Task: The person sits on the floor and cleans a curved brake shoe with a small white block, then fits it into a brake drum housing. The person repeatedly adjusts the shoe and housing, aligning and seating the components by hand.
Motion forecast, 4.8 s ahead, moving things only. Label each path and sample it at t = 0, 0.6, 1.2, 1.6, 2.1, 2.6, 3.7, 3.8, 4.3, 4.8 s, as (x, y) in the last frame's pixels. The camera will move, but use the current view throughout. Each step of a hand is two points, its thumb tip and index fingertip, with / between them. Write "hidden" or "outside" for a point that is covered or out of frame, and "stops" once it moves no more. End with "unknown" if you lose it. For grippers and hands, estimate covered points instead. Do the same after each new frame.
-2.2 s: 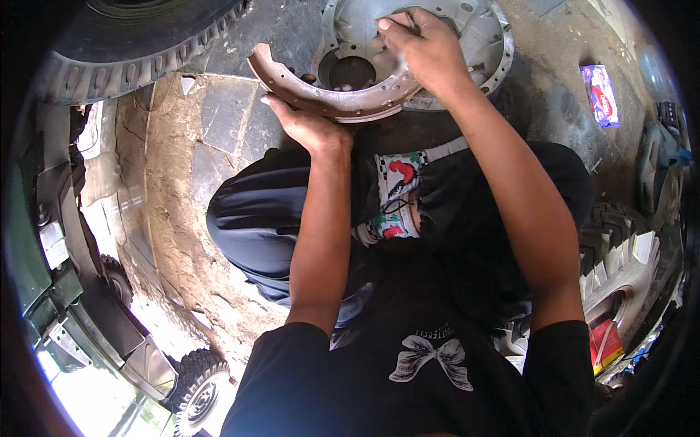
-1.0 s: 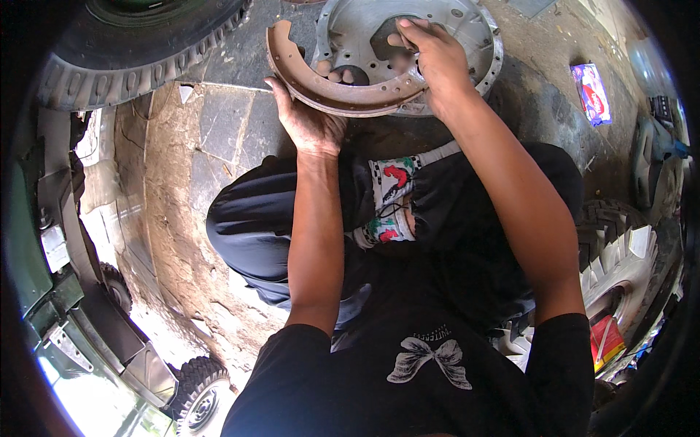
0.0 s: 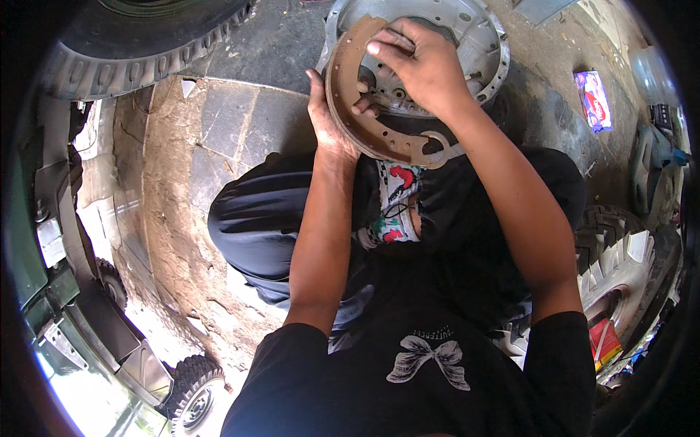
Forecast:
curved rusty brake shoe: (352, 122) (356, 122) (357, 121) (359, 122) (365, 124) (367, 128) (368, 125) (368, 126) (371, 128) (372, 131)
small folded sandpaper piece: (383, 40) (382, 42) (376, 61) (364, 64) (366, 69) (367, 74) hidden hidden hidden hidden
left hand: (303, 72)/(350, 62) (315, 70)/(360, 69) (319, 69)/(363, 71) (321, 69)/(365, 72) (333, 68)/(375, 77) (338, 70)/(375, 83) (335, 75)/(373, 90) (336, 74)/(374, 89) stops
right hand: (372, 46)/(381, 38) (383, 40)/(387, 28) (375, 62)/(372, 48) (381, 78)/(367, 62) (381, 79)/(369, 65) (375, 80)/(367, 72) (371, 83)/(369, 81) (371, 83)/(369, 80) (374, 79)/(372, 76) (376, 83)/(370, 76)

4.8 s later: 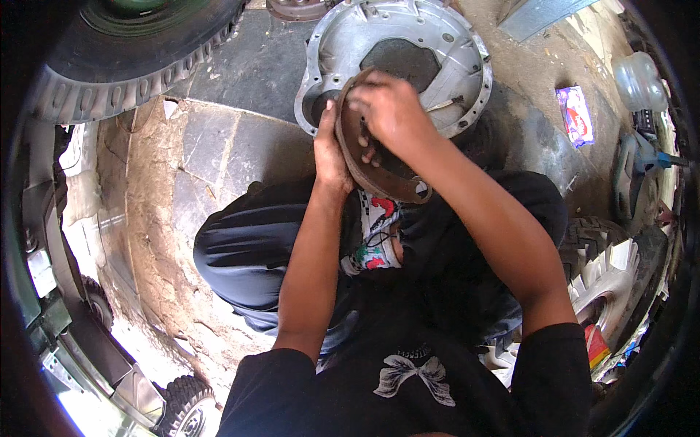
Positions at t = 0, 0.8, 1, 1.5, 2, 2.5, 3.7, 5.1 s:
curved rusty brake shoe: (354, 160) (353, 156) (353, 156) (354, 153) (337, 146) (328, 143) (323, 144) (354, 145)
small folded sandpaper piece: hidden (348, 122) (349, 112) (352, 106) (361, 67) (361, 66) (343, 114) (364, 73)
left hand: (323, 102)/(361, 116) (318, 98)/(352, 98) (327, 96)/(362, 94) (324, 99)/(355, 98) (307, 97)/(341, 91) (289, 105)/(325, 93) (281, 114)/(318, 98) (334, 108)/(352, 92)
right hand: (359, 110)/(353, 104) (352, 121)/(349, 115) (354, 117)/(351, 109) (352, 118)/(351, 111) (368, 63)/(364, 62) (366, 63)/(364, 59) (342, 120)/(347, 114) (355, 83)/(357, 73)

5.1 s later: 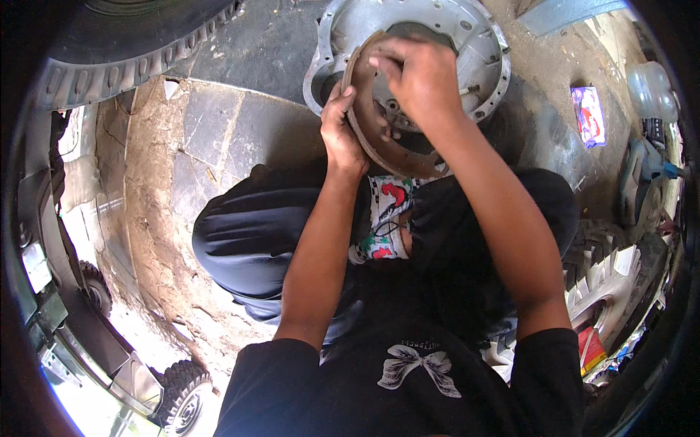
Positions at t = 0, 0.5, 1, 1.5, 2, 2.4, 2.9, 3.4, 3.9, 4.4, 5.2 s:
curved rusty brake shoe: (364, 129) (364, 126) (363, 125) (361, 119) (360, 125) (350, 129) (356, 131) (357, 130) (354, 128) (342, 126) (341, 126)
small folded sandpaper piece: (378, 55) (374, 60) (377, 57) (376, 61) (380, 62) (357, 91) (362, 87) (369, 80) (364, 85) (402, 19) (390, 32)
left hand: (344, 90)/(364, 74) (326, 83)/(360, 79) (314, 86)/(360, 80) (321, 76)/(355, 69) (335, 79)/(359, 74) (326, 82)/(359, 79) (327, 81)/(360, 76) (336, 82)/(365, 85) (330, 83)/(361, 84) (302, 82)/(333, 76) (308, 87)/(332, 81)
right hand: (369, 64)/(370, 54) (361, 74)/(365, 66) (364, 74)/(369, 63) (363, 74)/(366, 64) (372, 71)/(374, 60) (360, 82)/(364, 73) (359, 79)/(363, 72) (369, 71)/(374, 64) (363, 73)/(370, 65) (395, 21)/(400, 23) (380, 37)/(387, 33)

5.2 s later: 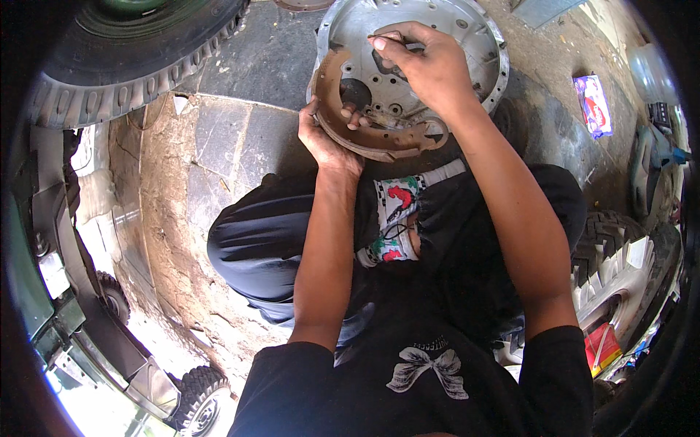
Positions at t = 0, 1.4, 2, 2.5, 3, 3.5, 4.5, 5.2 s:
curved rusty brake shoe: (346, 133) (345, 126) (358, 132) (365, 130) (378, 123) (381, 125) (385, 121) (387, 121)
small folded sandpaper piece: (385, 38) (384, 54) (399, 36) (413, 99) (405, 105) (404, 107) (404, 89) (403, 94)
left hand: (311, 98)/(334, 90) (267, 107)/(283, 95) (276, 120)/(291, 128) (308, 109)/(326, 126) (356, 121)/(367, 142) (359, 97)/(373, 124) (354, 89)/(371, 118) (353, 87)/(369, 113)
right hand: (375, 44)/(383, 39) (375, 59)/(381, 53) (392, 39)/(400, 32) (405, 100)/(410, 88) (397, 108)/(402, 96) (399, 106)/(403, 96) (399, 98)/(401, 88) (399, 99)/(402, 86)

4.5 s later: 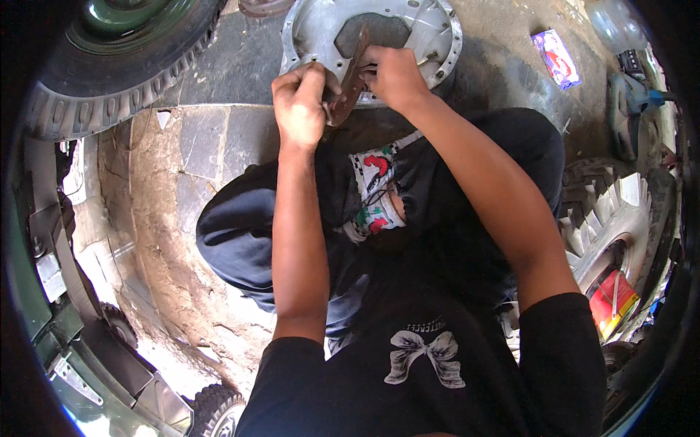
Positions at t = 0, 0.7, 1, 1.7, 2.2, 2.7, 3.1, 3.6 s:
curved rusty brake shoe: (348, 90) (350, 91) (350, 92) (352, 96) (340, 96) (365, 91) (347, 100) (351, 103)
small folded sandpaper piece: (367, 69) (367, 73) (368, 75) (389, 31) outside outside (356, 52) (356, 89)
left hand: (316, 65)/(335, 90) (315, 65)/(333, 87) (314, 63)/(333, 89) (277, 99)/(305, 112) (246, 104)/(279, 113) (283, 98)/(314, 111) (258, 105)/(299, 106) (285, 90)/(318, 100)
right hand: (364, 78)/(365, 68) (364, 78)/(365, 67) (366, 81)/(366, 70) (382, 36)/(387, 30) outside outside (356, 59)/(356, 52) (354, 95)/(356, 86)

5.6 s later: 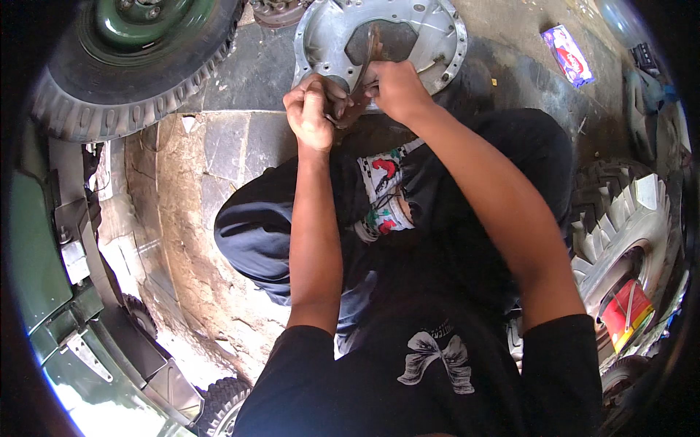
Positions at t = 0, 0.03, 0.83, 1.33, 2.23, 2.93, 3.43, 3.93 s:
right hand: (368, 90)/(368, 83) (370, 88)/(370, 81) (368, 95)/(368, 87) (369, 90)/(370, 82) (376, 92)/(375, 82) (379, 90)/(377, 82) stops

